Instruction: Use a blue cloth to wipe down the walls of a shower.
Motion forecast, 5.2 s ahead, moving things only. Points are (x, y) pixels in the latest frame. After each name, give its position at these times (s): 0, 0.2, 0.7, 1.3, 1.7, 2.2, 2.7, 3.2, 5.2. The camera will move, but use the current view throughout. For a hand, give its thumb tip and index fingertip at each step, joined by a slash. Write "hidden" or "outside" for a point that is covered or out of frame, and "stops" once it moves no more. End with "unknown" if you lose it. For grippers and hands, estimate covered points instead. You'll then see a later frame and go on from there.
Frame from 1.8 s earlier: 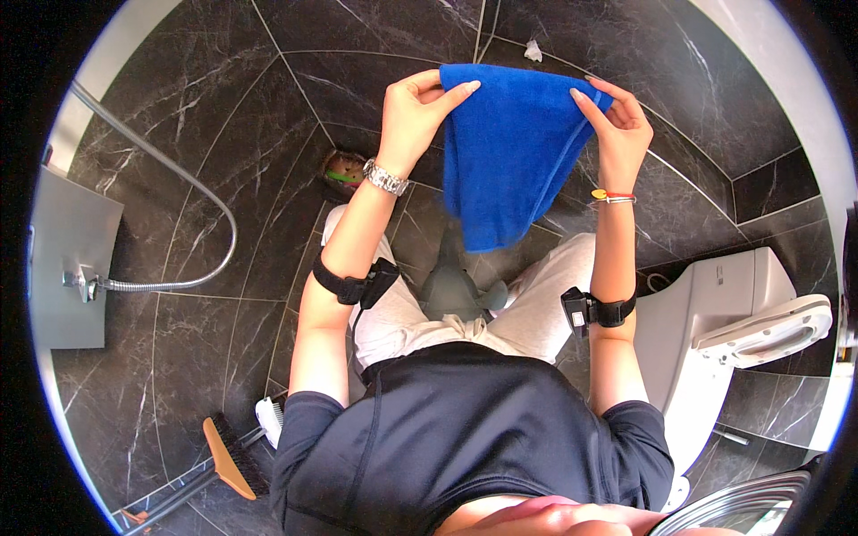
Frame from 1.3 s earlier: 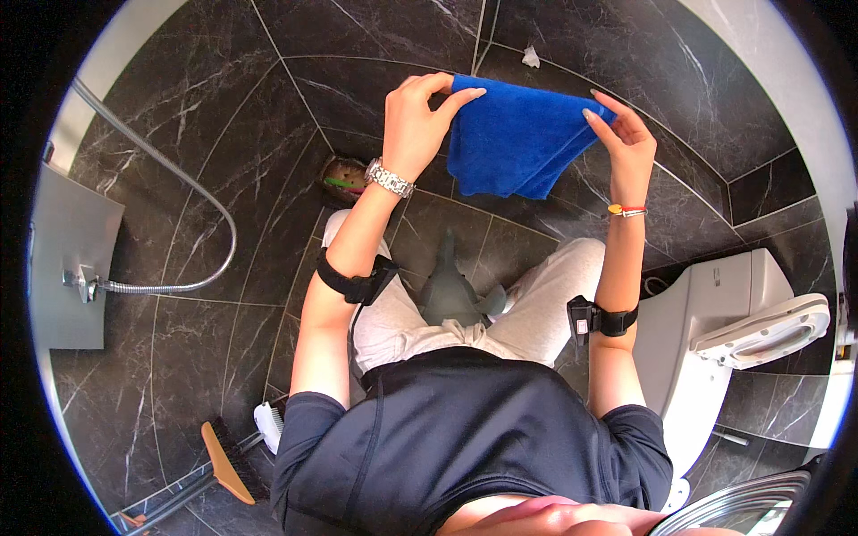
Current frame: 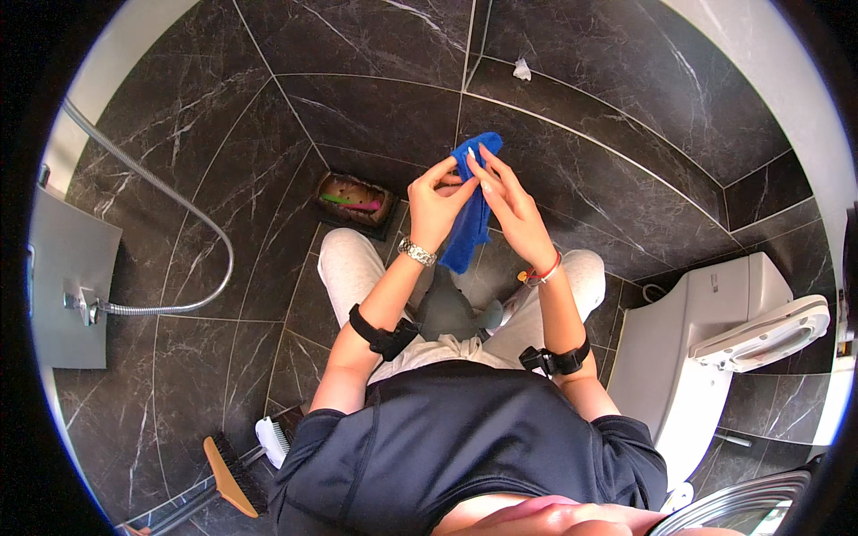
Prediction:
blue cloth: (471, 208) (467, 185) (463, 174) (447, 190) (434, 212) (479, 235) (702, 88) hidden hidden
left hand: (474, 177)/(461, 156) (476, 182)/(461, 157) (458, 155)/(456, 135) (423, 129)/(419, 117) (390, 153)/(388, 144) (459, 273)/(462, 260) (371, 260)/(381, 230) (319, 263)/(351, 241) (354, 253)/(384, 233)
right hand: (490, 184)/(484, 155) (511, 177)/(504, 141) (477, 226)/(489, 194) (446, 265)/(451, 233) (468, 269)/(462, 261) (509, 211)/(472, 215) (703, 80)/(752, 94) unknown

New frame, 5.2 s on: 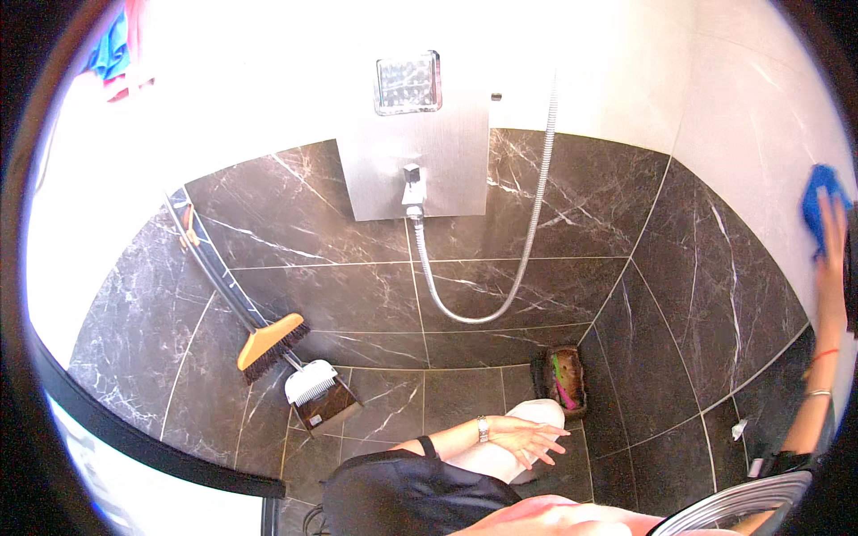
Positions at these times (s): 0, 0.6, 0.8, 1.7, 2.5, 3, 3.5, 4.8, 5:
blue cloth: hidden (629, 418) (590, 450) (570, 341) (475, 224) (483, 149) (470, 184) (471, 140) (476, 163)
left hand: (540, 419)/(562, 429) (544, 424)/(563, 431) (545, 427)/(564, 431) (582, 320)/(579, 309) (461, 198)/(458, 205) (456, 107)/(457, 114) (451, 159)/(454, 162) (451, 113)/(465, 127) (455, 136)/(467, 148)

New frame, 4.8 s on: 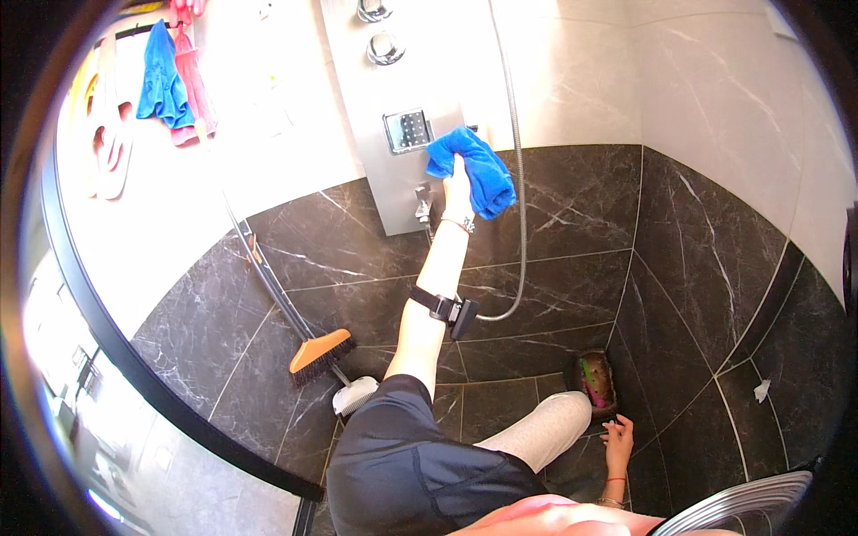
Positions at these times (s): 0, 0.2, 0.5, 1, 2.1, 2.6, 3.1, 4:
blue cloth: (476, 167) (483, 185) (484, 221) (487, 258) (404, 178) (457, 162) (344, 199) (458, 177)
left hand: (455, 149)/(471, 158) (461, 166)/(476, 175) (470, 203)/(480, 208) (482, 235)/(482, 230) (406, 179)/(404, 169) (465, 161)/(465, 153) (344, 194)/(344, 173) (470, 172)/(475, 164)
right hand: (613, 420)/(618, 413) (613, 422)/(618, 416) (618, 423)/(623, 416) (629, 440)/(635, 434) (636, 458)/(639, 453) (636, 452)/(638, 449) stops

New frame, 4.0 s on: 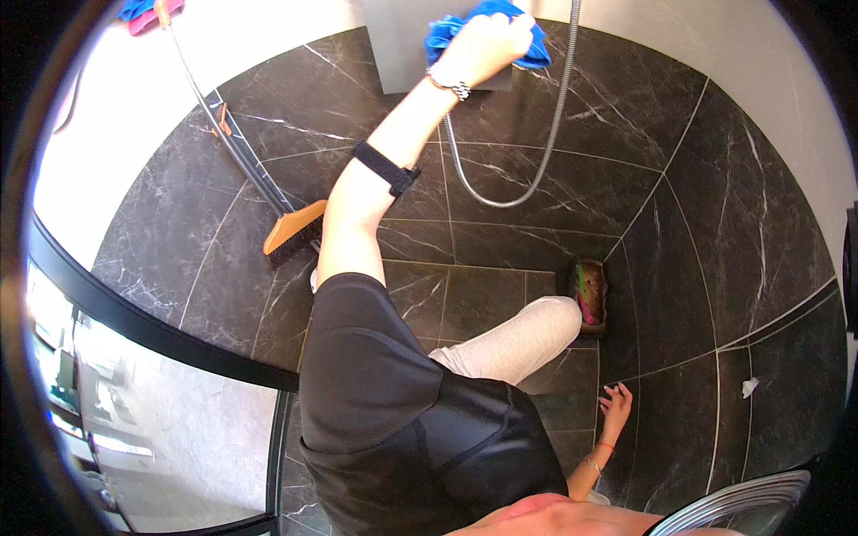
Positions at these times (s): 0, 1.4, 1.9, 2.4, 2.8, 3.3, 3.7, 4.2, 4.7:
blue cloth: (488, 32) (389, 122) (371, 55) (457, 188) (486, 44) (469, 60) (471, 73) (493, 136) (474, 53)
left hand: (504, 30)/(513, 22) (385, 109)/(361, 105) (369, 57)/(360, 36) (446, 178)/(443, 161) (480, 41)/(485, 0) (472, 66)/(470, 27) (471, 88)/(480, 51) (491, 124)/(482, 85) (484, 57)/(469, 24)

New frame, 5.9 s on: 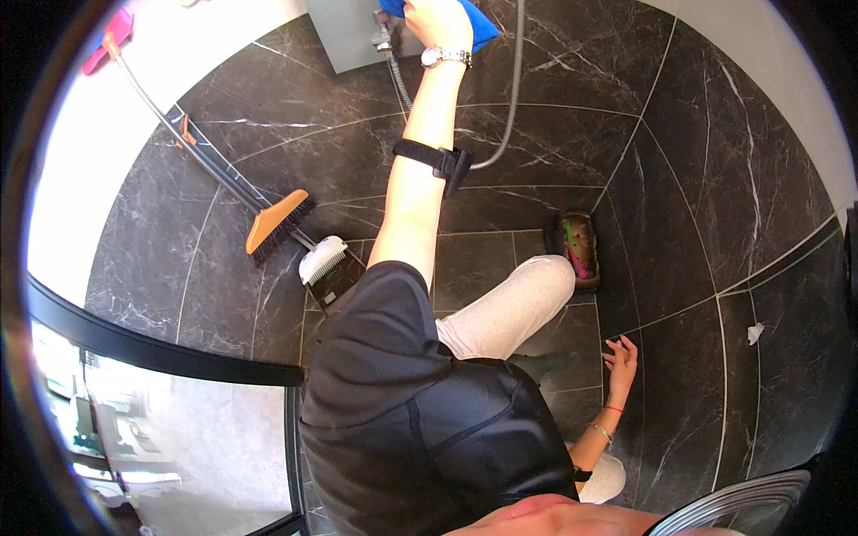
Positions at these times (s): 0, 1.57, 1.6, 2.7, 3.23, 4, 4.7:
blue cloth: (453, 19) outside (453, 1) (602, 348) (622, 375) (620, 409) (747, 423)
left hand: outside (451, 4)/outside (455, 13)/outside (634, 335)/(652, 316) (642, 361)/(647, 352) (624, 325)/(629, 315) (608, 328)/(613, 323)
right hand: (620, 341)/(622, 334) (623, 347)/(625, 340) (623, 347)/(625, 341) (622, 363)/(604, 335) (645, 384)/(637, 369) (625, 407)/(641, 404) (743, 413)/(763, 417)

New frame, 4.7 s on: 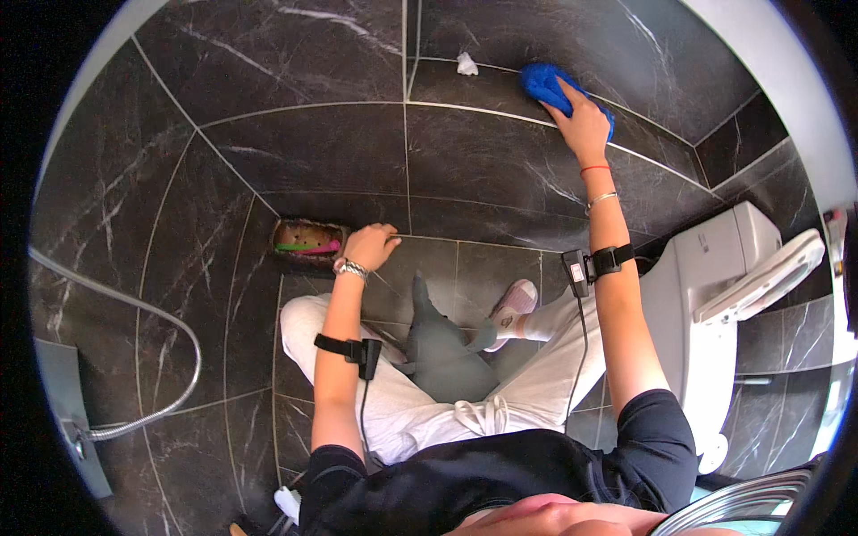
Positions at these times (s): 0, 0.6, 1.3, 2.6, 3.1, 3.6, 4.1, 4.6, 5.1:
blue cloth: (560, 96) (548, 160) (511, 204) (523, 204) (577, 154) (534, 144) (496, 211) (537, 172) (506, 163)
left hand: (397, 237)/(392, 228) (281, 276)/(274, 272) (270, 258)/(275, 250) (240, 274)/(240, 261) (244, 269)/(247, 256) (245, 277)/(248, 264) (234, 287)/(234, 273) (243, 272)/(247, 258) (233, 291)/(234, 277)
right hand: (548, 99)/(563, 77) (559, 180)/(533, 173) (520, 211)/(502, 210) (529, 211)/(514, 207) (586, 169)/(574, 151) (538, 159)/(520, 132) (501, 218)/(491, 215) (547, 188)/(532, 175) (516, 173)/(495, 155)

